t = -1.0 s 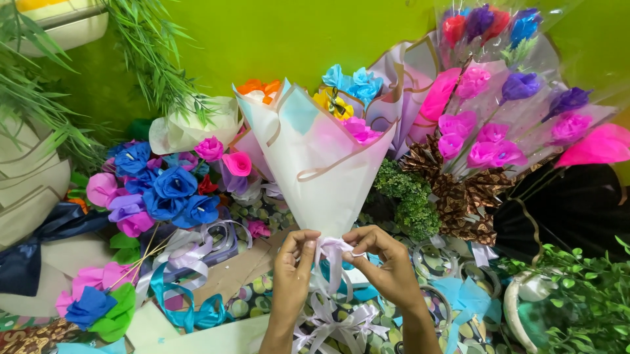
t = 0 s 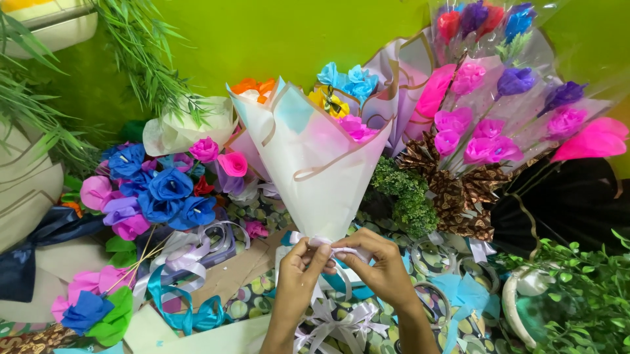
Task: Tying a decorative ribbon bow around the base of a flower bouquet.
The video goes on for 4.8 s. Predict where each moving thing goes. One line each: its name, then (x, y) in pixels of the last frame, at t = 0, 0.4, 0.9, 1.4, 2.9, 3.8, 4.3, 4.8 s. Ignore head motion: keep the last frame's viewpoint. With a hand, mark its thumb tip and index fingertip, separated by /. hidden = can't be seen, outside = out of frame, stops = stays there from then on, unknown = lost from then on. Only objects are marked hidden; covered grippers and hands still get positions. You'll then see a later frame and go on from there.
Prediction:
left hand: (327, 246)/(333, 248) (304, 239)/(312, 249) (317, 244)/(319, 248) (326, 246)/(325, 250) (312, 240)/(317, 244) (320, 246)/(327, 242) (313, 243)/(322, 232) (307, 242)/(323, 235)
right hand: (336, 255)/(331, 246) (342, 252)/(340, 234) (353, 249)/(350, 240) (343, 251)/(338, 238) (344, 237)/(323, 237) (346, 233)/(325, 238) (326, 256)/(319, 249) (338, 245)/(325, 239)

